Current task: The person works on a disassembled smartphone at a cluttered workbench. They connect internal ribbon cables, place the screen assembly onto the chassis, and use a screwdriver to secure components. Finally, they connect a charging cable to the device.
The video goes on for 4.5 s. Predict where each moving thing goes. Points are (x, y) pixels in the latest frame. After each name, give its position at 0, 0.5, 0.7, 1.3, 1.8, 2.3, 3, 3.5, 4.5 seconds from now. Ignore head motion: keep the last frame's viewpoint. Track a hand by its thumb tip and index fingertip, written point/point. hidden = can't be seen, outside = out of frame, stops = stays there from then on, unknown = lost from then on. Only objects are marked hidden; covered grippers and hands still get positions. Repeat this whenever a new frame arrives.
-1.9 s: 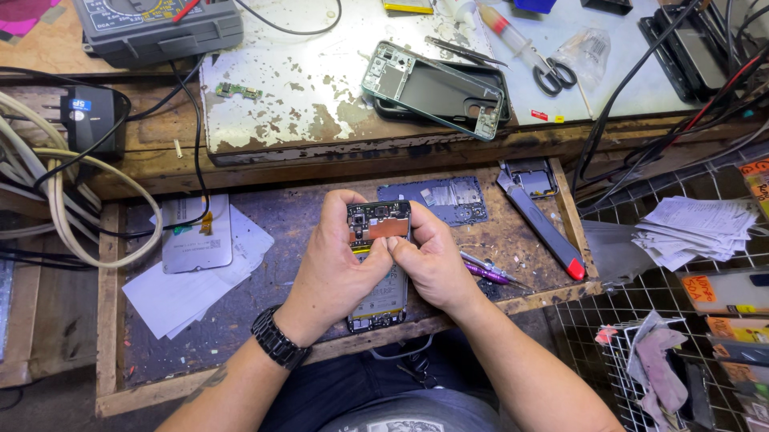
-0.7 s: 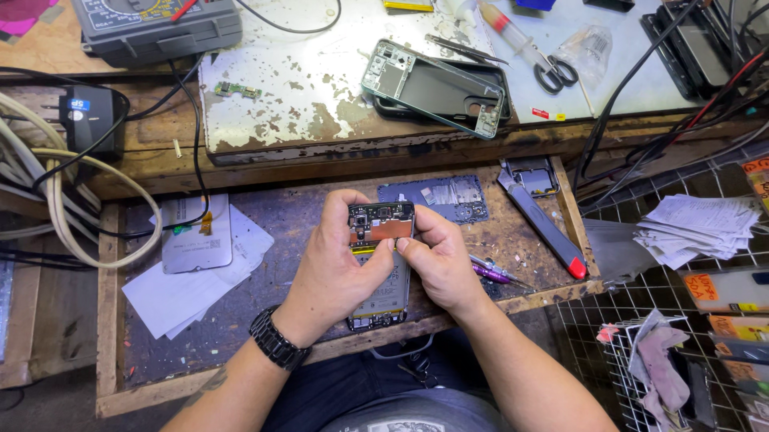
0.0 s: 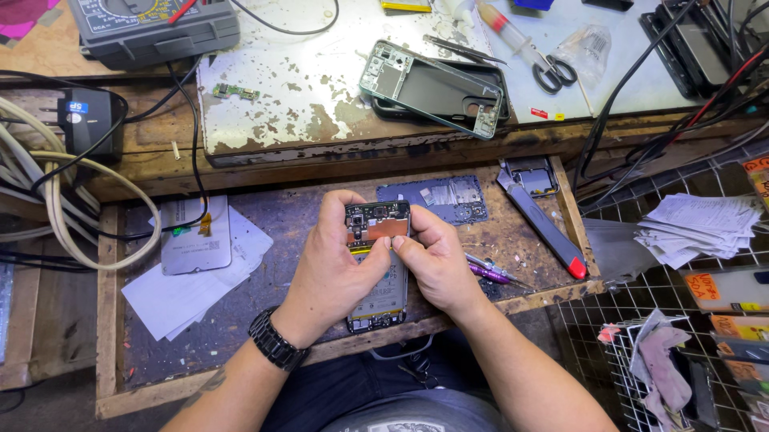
disassembled black smartphone: (377, 266) (376, 265) (376, 265) (375, 265) (375, 264) (375, 265) (379, 244) (378, 242) (394, 239)
right hand: (394, 240)/(378, 223) (394, 237)/(378, 222) (393, 238)/(377, 222) (391, 238)/(376, 227) (391, 238)/(375, 224) (392, 237)/(376, 222) (402, 225)/(392, 207) (405, 222)/(392, 208) (429, 212)/(413, 201)

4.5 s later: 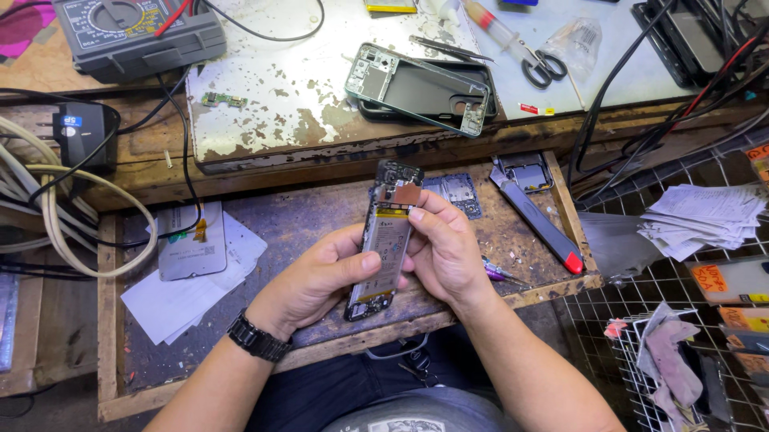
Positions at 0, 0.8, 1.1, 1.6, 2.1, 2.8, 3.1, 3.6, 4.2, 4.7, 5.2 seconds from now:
disassembled black smartphone: (384, 240) (372, 221) stops
left hand: (375, 256)/(405, 239) (403, 255)/(371, 206) (403, 258)/(368, 207) (403, 256)/(362, 205) stops
right hand: (419, 212)/(403, 202) (397, 232)/(398, 227) stops

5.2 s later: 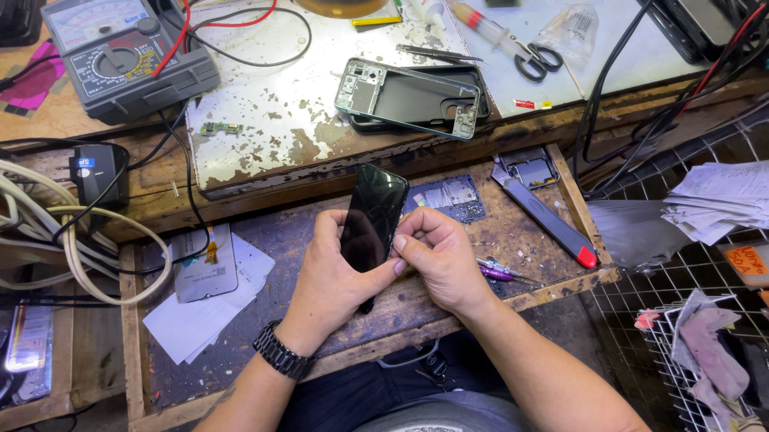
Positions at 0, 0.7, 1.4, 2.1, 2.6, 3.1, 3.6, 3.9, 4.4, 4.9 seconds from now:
right hand: (397, 238)/(401, 241) (397, 239)/(402, 241) (398, 240)/(401, 240) (397, 240)/(390, 202) (396, 238)/(387, 208) stops

